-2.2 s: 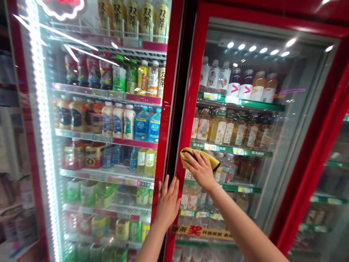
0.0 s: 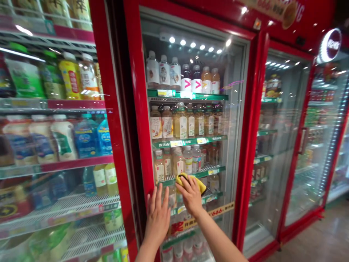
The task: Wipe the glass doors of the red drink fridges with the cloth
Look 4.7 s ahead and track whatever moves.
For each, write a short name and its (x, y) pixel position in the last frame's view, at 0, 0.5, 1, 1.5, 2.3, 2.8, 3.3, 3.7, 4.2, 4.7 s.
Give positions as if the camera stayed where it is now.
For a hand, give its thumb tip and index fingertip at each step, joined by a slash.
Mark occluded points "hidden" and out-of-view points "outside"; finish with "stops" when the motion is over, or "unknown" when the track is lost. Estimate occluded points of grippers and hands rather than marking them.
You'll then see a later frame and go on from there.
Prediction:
yellow cleaning cloth with dark edging: (191, 183) (211, 179) (228, 172) (242, 166) (241, 169) (241, 179) (241, 179) (230, 175) (230, 179) (216, 189)
left hand: (166, 206)/(168, 189) (186, 195)/(195, 181) (203, 189)/(212, 177) (215, 185)/(222, 175) (220, 182)/(227, 172) (221, 185)/(228, 176) (220, 186)/(228, 176) (213, 187)/(221, 175) (204, 198)/(213, 186) (189, 208)/(198, 193)
right hand: (187, 190)/(178, 183) (207, 185)/(203, 173) (224, 178)/(227, 165) (241, 170)/(245, 159) (239, 172)/(238, 161) (238, 183)/(235, 171) (240, 184)/(247, 172) (226, 177)/(238, 172) (223, 185)/(230, 175) (212, 197)/(214, 186)

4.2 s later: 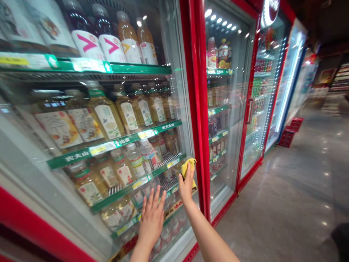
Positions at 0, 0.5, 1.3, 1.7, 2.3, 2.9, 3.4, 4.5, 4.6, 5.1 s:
yellow cleaning cloth with dark edging: (189, 172) (175, 188) (162, 198) (153, 214) (111, 242) outside outside (145, 231) (158, 215) (179, 198)
left hand: (157, 209)/(166, 192) (139, 231)/(147, 209) outside/(114, 238) outside/(101, 255) outside outside outside outside/(114, 260) outside/(122, 252) (135, 248)/(144, 231)
right hand: (182, 180)/(188, 167) (171, 198)/(172, 185) (154, 209)/(157, 194) (149, 227)/(145, 214) (108, 257)/(91, 248) outside outside (142, 244)/(144, 225) (153, 230)/(154, 212) (174, 211)/(178, 193)

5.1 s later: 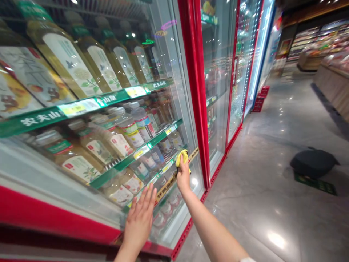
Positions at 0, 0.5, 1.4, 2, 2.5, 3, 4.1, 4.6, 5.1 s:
yellow cleaning cloth with dark edging: (182, 159) (195, 150) (196, 141) (196, 145) (195, 147) (190, 156) (182, 176) (176, 182) (169, 191)
left hand: (151, 208)/(156, 190) (171, 190)/(175, 173) unknown
right hand: (180, 172)/(181, 155) (193, 159)/(195, 146) (192, 147)/(195, 138) (191, 149)/(192, 139) (189, 151)/(189, 142) (185, 161)/(183, 152) (180, 182)/(168, 184) (172, 190)/(162, 193) (165, 199)/(153, 203)

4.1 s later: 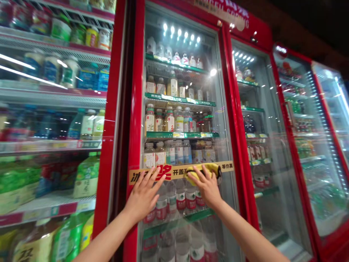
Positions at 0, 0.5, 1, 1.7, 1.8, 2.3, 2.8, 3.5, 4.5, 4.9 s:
yellow cleaning cloth with dark edging: (203, 172) (194, 170) (184, 172) (164, 164) (165, 173) (157, 176) (154, 182) (161, 160) (201, 159) (208, 160)
left hand: (161, 194)/(166, 176) (151, 199)/(156, 179) (142, 198)/(144, 177) (137, 192)/(138, 170) (138, 190)/(136, 169) (129, 198)/(127, 175) (124, 203)/(121, 180) (136, 192)/(132, 171) (166, 191)/(167, 173) (182, 189)/(185, 172)
right hand: (199, 181)/(186, 170) (187, 178)/(177, 171) (177, 180)/(167, 171) (154, 174)/(142, 164) (156, 182)/(143, 174) (145, 186)/(132, 181) (139, 195)/(124, 191) (154, 172)/(141, 162) (199, 170)/(187, 159) (207, 171)/(194, 161)

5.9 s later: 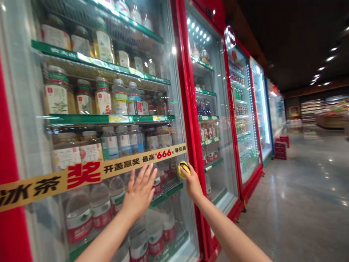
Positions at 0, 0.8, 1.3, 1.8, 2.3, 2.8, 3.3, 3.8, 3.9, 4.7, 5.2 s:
yellow cleaning cloth with dark edging: (184, 170) (191, 152) (193, 166) (191, 142) (186, 149) (187, 163) (187, 167) (179, 169) (170, 169) (162, 183) (140, 189)
left hand: (156, 187)/(158, 168) (166, 183)/(168, 166) (167, 184)/(170, 167) (166, 184)/(169, 167) (164, 186)/(166, 170) (154, 197)/(159, 178) (143, 205)/(148, 186) (130, 214)/(135, 192) (125, 217)/(131, 193) (78, 252)/(86, 221) outside/(60, 240)
right hand: (190, 178)/(181, 167) (192, 157)/(188, 152) (193, 172)/(188, 166) (191, 149)/(186, 144) (189, 161)/(183, 150) (184, 169)/(186, 153) (184, 175)/(183, 158) (176, 177)/(173, 160) (162, 177)/(161, 160) (156, 193)/(142, 186) (129, 203)/(114, 202)

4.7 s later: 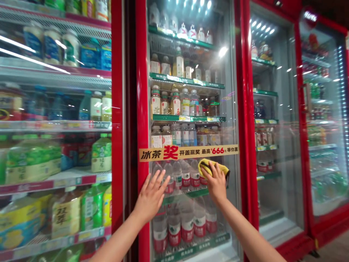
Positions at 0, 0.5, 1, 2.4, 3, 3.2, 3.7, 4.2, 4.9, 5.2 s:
yellow cleaning cloth with dark edging: (213, 170) (198, 169) (181, 170) (162, 198) (171, 180) (185, 170) (207, 176) (222, 178) (233, 165) (235, 181)
left hand: (165, 193)/(170, 177) (153, 199)/(160, 182) (143, 210)/(150, 191) (132, 231)/(131, 207) (146, 214)/(145, 192) (152, 207)/(150, 186) (172, 199)/(172, 179) (189, 195)/(192, 176) (208, 195)/(212, 178) (211, 200)/(215, 183)
right hand: (207, 177)/(197, 168) (189, 176)/(181, 172) (171, 178)/(160, 173) (148, 221)/(143, 219) (159, 197)/(153, 193) (172, 181)/(164, 174) (197, 182)/(191, 179) (219, 184)/(211, 172) (231, 175)/(224, 160) (241, 194)/(232, 177)

